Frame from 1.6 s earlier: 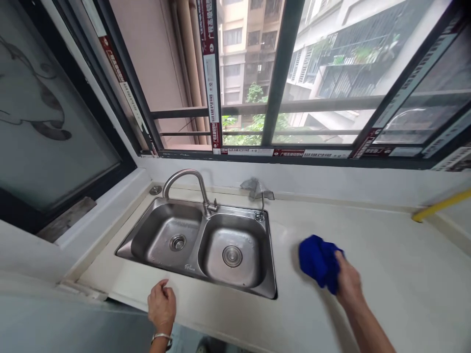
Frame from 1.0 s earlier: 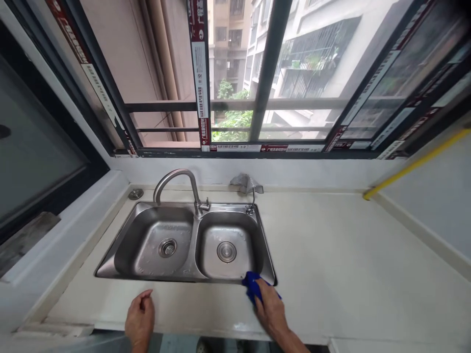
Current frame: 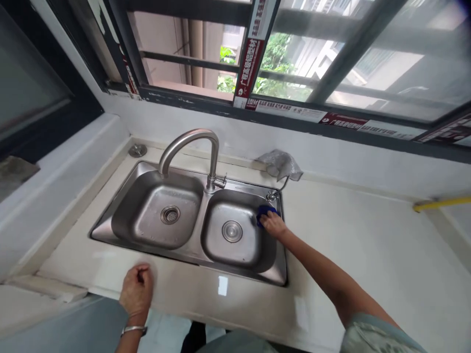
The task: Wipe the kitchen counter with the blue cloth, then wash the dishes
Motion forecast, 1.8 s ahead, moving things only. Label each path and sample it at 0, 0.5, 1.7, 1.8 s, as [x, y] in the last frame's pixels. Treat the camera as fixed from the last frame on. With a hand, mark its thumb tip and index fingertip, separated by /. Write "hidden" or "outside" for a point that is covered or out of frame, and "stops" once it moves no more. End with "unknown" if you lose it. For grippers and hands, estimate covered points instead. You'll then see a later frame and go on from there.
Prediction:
blue cloth: [265, 213] [277, 261] [172, 282] [173, 282]
right hand: [263, 225]/[259, 225] [285, 249]/[279, 251] [162, 325]/[164, 304] [163, 324]/[163, 305]

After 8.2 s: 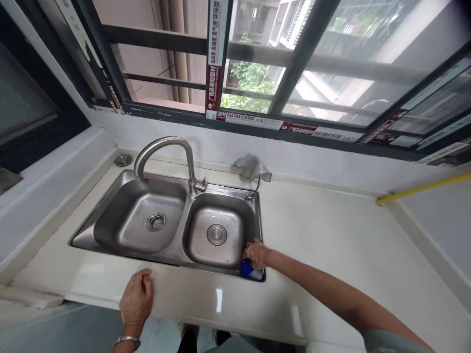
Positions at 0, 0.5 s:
blue cloth: [247, 266] [247, 220]
right hand: [253, 266]/[246, 265] [252, 227]/[245, 222]

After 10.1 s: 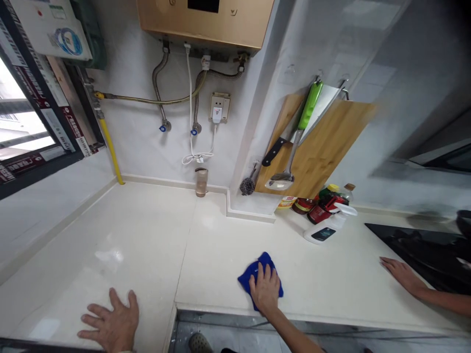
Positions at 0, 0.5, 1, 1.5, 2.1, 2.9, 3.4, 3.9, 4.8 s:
blue cloth: [260, 279] [212, 283] [214, 280] [200, 287] [171, 261] [180, 293] [172, 236] [178, 286] [147, 298]
left hand: [129, 294]/[113, 292] [135, 300]/[125, 293] [208, 294]/[204, 289] [182, 294]/[179, 290] [98, 278]/[110, 273] outside/[102, 348] [82, 262]/[79, 251] outside [149, 342]/[145, 329]
right hand: [254, 276]/[260, 263] [218, 270]/[214, 263] [228, 270]/[223, 271] [220, 287]/[216, 274] [219, 242]/[216, 234] [232, 278]/[234, 266] [225, 219]/[226, 212] [234, 272]/[236, 268] [187, 333]/[176, 335]

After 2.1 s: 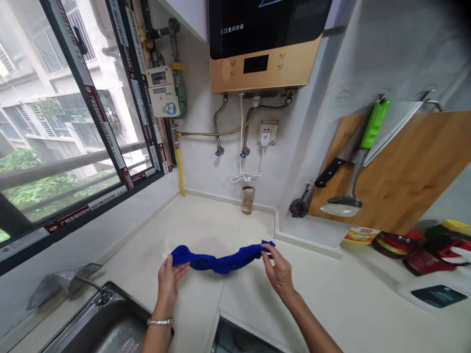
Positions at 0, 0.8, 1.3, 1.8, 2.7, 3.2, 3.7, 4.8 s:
blue cloth: [221, 262] [225, 297] [222, 241] [223, 289] [198, 290] [202, 294] [198, 269] [224, 283]
left hand: [172, 258]/[178, 257] [172, 324]/[167, 316] [165, 243]/[163, 236] [161, 323]/[158, 317] [198, 328]/[196, 317] [228, 333]/[233, 323] [182, 271]/[181, 272] [194, 279]/[192, 276]
right hand: [264, 256]/[262, 248] [280, 304]/[282, 293] [272, 236]/[274, 229] [281, 297]/[284, 295] [230, 338]/[220, 335] [226, 271]/[229, 260] [219, 243]/[223, 244] [247, 266]/[249, 258]

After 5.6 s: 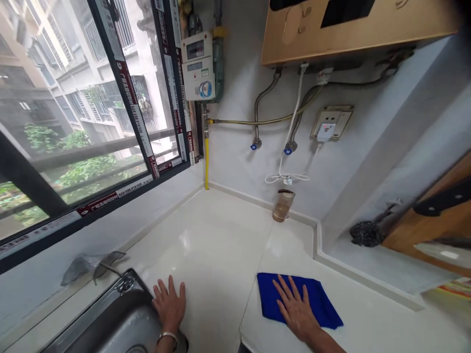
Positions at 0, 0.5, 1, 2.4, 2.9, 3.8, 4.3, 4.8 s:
blue cloth: [298, 300] [276, 245] [236, 219] [259, 247] [244, 212] [176, 231] [168, 267] [212, 304]
right hand: [279, 300]/[272, 281] [262, 237]/[265, 230] [223, 216]/[227, 210] [247, 252]/[243, 240] [232, 207]/[236, 203] [161, 236]/[164, 227] [156, 284]/[148, 272] [202, 327]/[189, 307]

